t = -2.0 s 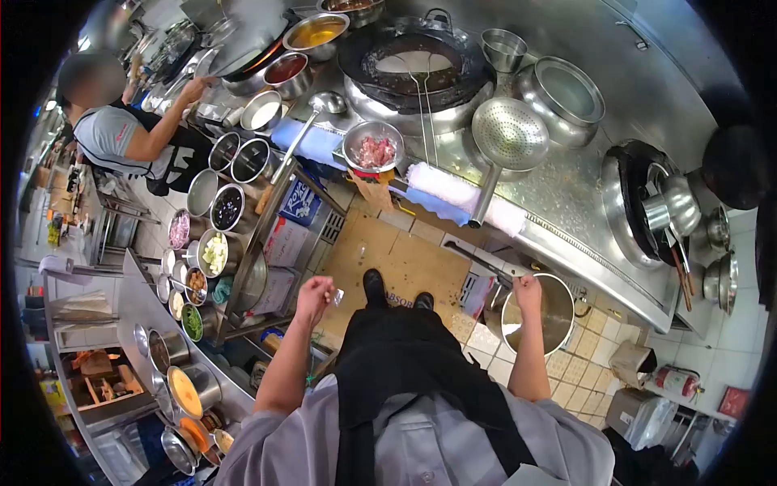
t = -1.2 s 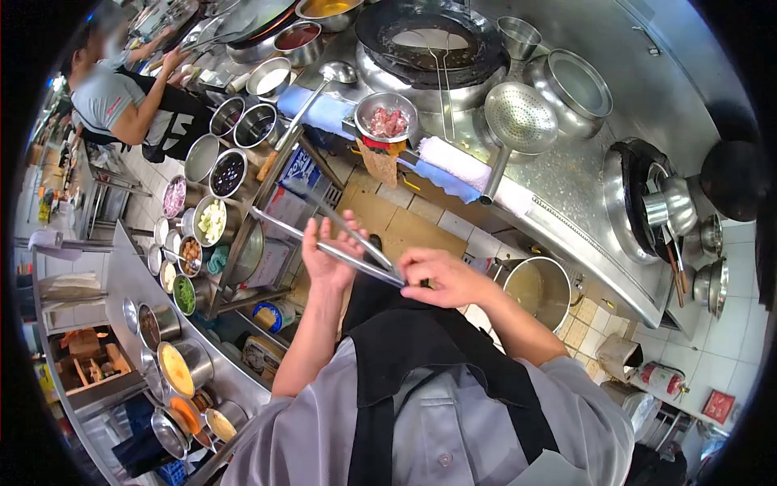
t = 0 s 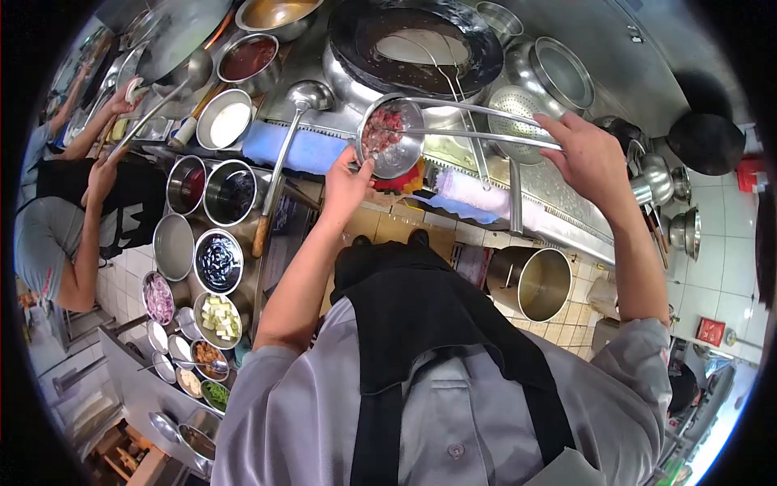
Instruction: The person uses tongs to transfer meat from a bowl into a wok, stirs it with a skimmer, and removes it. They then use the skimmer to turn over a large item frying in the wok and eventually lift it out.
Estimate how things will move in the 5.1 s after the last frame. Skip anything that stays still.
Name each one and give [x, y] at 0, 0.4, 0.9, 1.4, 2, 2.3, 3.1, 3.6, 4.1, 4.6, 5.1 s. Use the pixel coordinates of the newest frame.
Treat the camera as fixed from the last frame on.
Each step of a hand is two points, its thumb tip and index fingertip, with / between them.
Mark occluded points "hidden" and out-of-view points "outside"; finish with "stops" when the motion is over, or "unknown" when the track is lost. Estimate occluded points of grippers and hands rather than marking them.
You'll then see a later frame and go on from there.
long metal tongs: [476, 123] [477, 80] [452, 22] [419, 23] [465, 74] [489, 42] outside [421, 39] [400, 99] outside [389, 7]
small steel bowl: [391, 136] [346, 115] [321, 129] [278, 143] [337, 116] [346, 99] [309, 126] [300, 119] [323, 114] [317, 117] [283, 134]
raw red meat pieces: [382, 130] [347, 119] [325, 134] [274, 146] [333, 117] [347, 105] [316, 133] [298, 125] [316, 120] [321, 123] [282, 141]
left hand: [370, 162]/[370, 160] [326, 144]/[326, 149] [302, 159]/[299, 162] [274, 177]/[273, 179] [321, 150]/[318, 156] [328, 131]/[328, 132] [289, 157]/[285, 165] [288, 154]/[285, 161] [305, 147]/[303, 155] [297, 147]/[292, 153] [272, 165]/[271, 172]
right hand: [550, 152]/[545, 124] [590, 121]/[581, 85] [494, 36]/[500, 29] [545, 46]/[530, 13] [583, 106]/[567, 65] [615, 91]/[600, 53] [538, 23]/[542, 12] [534, 47]/[515, 19] [514, 87]/[489, 61] [530, 12]/outside [481, 13]/outside

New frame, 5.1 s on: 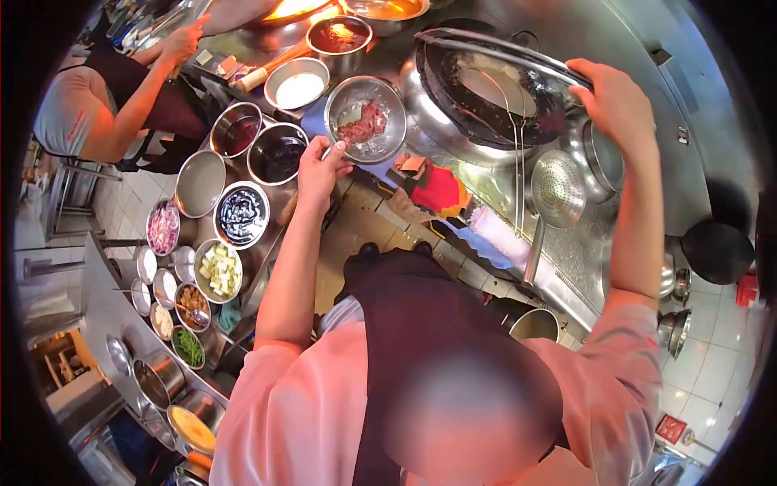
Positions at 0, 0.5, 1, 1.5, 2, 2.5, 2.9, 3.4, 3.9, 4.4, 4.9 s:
long metal tongs: [507, 51] [518, 115] [574, 62] [561, 42] [510, 126] [580, 97] [590, 93] [571, 57] [510, 131] [601, 91] [593, 103]
small steel bowl: [365, 119] [395, 112] [398, 119] [377, 121] [415, 113] [422, 106] [418, 119] [387, 113] [424, 124] [411, 121] [402, 111]
raw red meat pieces: [363, 125] [393, 111] [405, 125] [385, 125] [414, 112] [429, 119] [427, 132] [395, 123] [433, 129] [424, 130] [418, 121]
left hand: [343, 143]/[339, 149] [369, 135]/[364, 141] [368, 137]/[362, 142] [347, 144]/[345, 150] [390, 133]/[384, 138] [393, 124]/[388, 129] [386, 132]/[379, 138] [360, 136]/[357, 142] [384, 139]/[381, 143] [376, 137]/[373, 142] [367, 129]/[362, 136]
right hand: [578, 88]/[576, 68] [602, 147]/[593, 120] [617, 92]/[620, 80] [607, 77]/[611, 64] [580, 152]/[574, 132] [646, 155]/[647, 129] [630, 123]/[629, 109] [628, 100]/[630, 82] [582, 154]/[572, 125] [654, 140]/[655, 121] [630, 129]/[631, 119]

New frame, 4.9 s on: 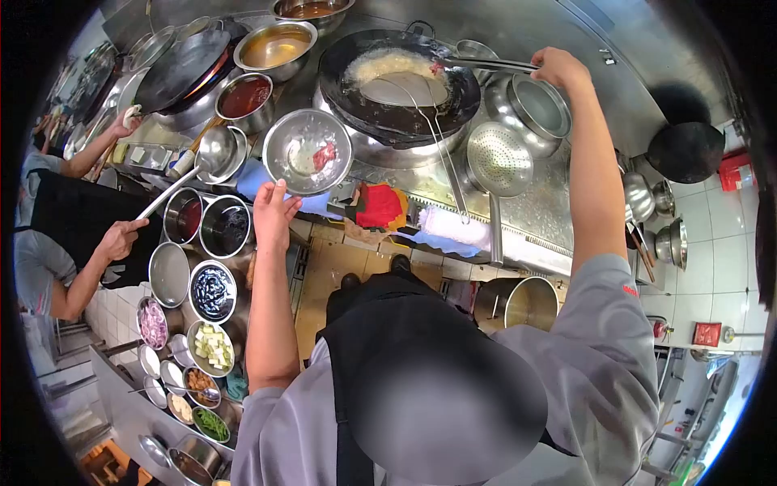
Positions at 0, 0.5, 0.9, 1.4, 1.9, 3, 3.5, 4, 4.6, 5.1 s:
long metal tongs: [492, 64] [461, 23] [401, 129] [446, 39] [460, 28] [352, 361] [414, 185] [561, 134] [544, 275] [498, 340]
small steel bowl: [307, 152] [301, 155] [318, 152] [305, 152] [289, 169] outside hidden hidden hidden hidden
raw red meat pieces: [324, 156] [313, 158] [321, 159] [338, 60] hidden hidden hidden hidden hidden hidden
left hand: [282, 181]/[280, 189] [279, 187]/[280, 192] [297, 173]/[296, 180] [286, 175]/[285, 183] [266, 197]/[266, 205] outside [355, 400]/[358, 398] [332, 350]/[331, 350] [322, 274]/[324, 271] [353, 229]/[352, 226]
right hand: [538, 73]/[536, 62] [531, 46]/[529, 29] [474, 123]/[457, 101] [537, 58]/[528, 33] [505, 44]/[509, 35] [427, 302]/[403, 301] [510, 186]/[495, 168] [572, 151]/[573, 151] [542, 312]/[552, 307] [510, 373]/[520, 368]

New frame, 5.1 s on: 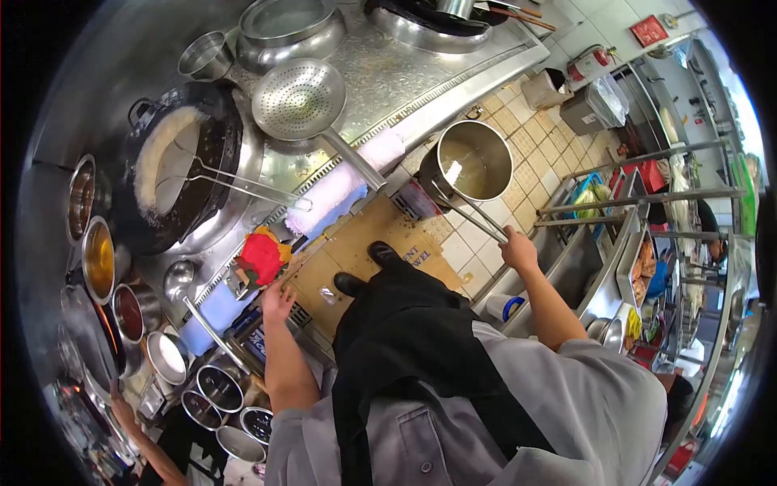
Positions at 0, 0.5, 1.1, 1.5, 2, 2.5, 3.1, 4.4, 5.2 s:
long metal tongs: [471, 214] [419, 180] hidden hidden hidden hidden [425, 171] stops
wire mesh skimmer: [180, 169] [180, 169] [177, 170] [174, 166] [164, 163] [184, 88] [213, 75] [220, 49] [309, 12]
left hand: [274, 282]/[273, 279] [314, 362]/[313, 361] [346, 365]/[346, 362] [329, 355]/[330, 353] [340, 363]/[342, 361] [341, 368]/[342, 367] [326, 343]/[328, 342] [329, 351]/[331, 350] [356, 262]/[359, 260]
right hand: [502, 244]/[507, 230] [433, 183]/[443, 189] [271, 214]/[252, 184] [252, 185]/[238, 171] [243, 169]/[234, 160] [275, 77]/[268, 82] [327, 13]/[326, 17] outside [405, 99]/[404, 86]

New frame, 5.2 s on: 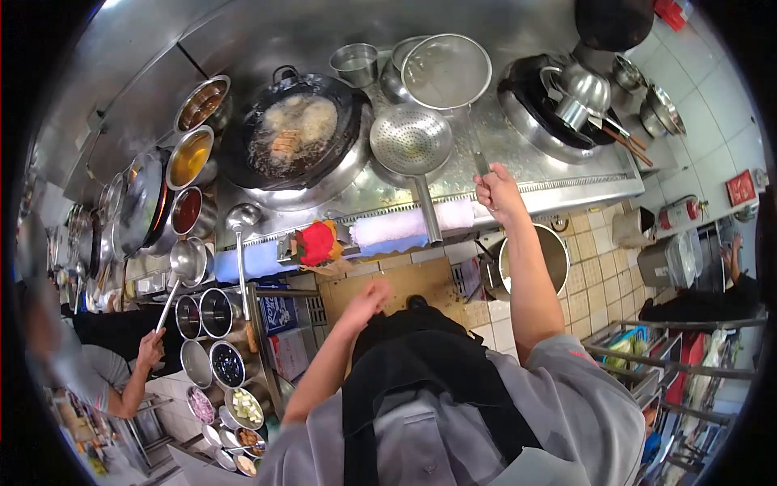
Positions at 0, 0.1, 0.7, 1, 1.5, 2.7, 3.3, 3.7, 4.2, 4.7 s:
wire mesh skimmer: [446, 72] [443, 76] [410, 92] [407, 107] [404, 95] [286, 106] [244, 118] [278, 95] [284, 112] [276, 110]
perforated steel ladle: [410, 139] [410, 139] [477, 156] [476, 163] [438, 150] [401, 121] stops
large golden fried piece: [287, 143] [287, 143] [287, 143] [287, 143] [287, 143] [287, 143] [267, 163] [275, 152] [268, 157] [274, 153]
left hand: [384, 288]/[388, 289] [414, 249]/[420, 251] [470, 218]/[474, 227] [467, 228]/[471, 239] [437, 217]/[442, 225] [305, 367]/[309, 365] [337, 393]/[338, 391] [315, 400]/[317, 399] [320, 408]/[322, 407] [320, 397]/[321, 397]
right hand: [484, 178]/[487, 167] [484, 185]/[488, 174] [434, 160]/[438, 155] [399, 174]/[405, 169] [406, 172]/[410, 164] [342, 155]/[338, 149] [315, 187]/[312, 170] [335, 158]/[331, 143] [329, 180]/[324, 168] [337, 174]/[333, 164]

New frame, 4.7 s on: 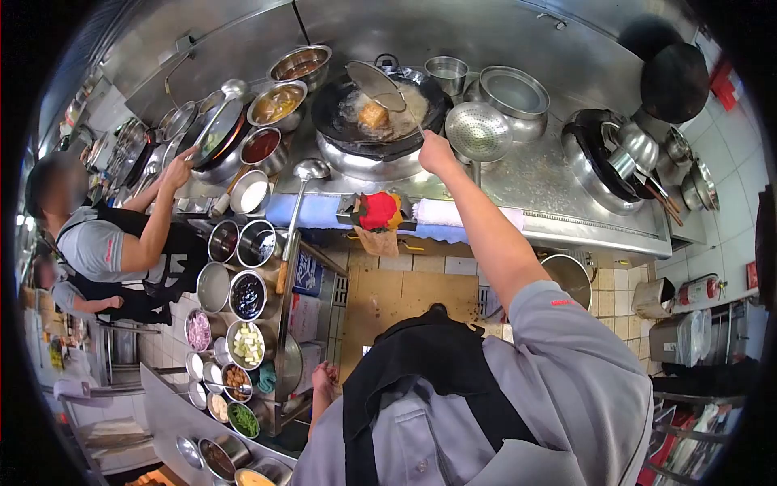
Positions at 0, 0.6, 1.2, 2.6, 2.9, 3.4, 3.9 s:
wire mesh skimmer: [376, 86] [409, 61] [368, 84] [378, 106] stops
left hand: [324, 361]/[326, 362] [332, 362]/[334, 364] [339, 375]/[342, 374] unknown
right hand: [428, 145]/[425, 138] [447, 125]/[447, 118] [418, 139]/[417, 122] [460, 391]/[457, 393] [464, 381]/[461, 381] [469, 379]/[465, 381] [470, 376]/[466, 377]

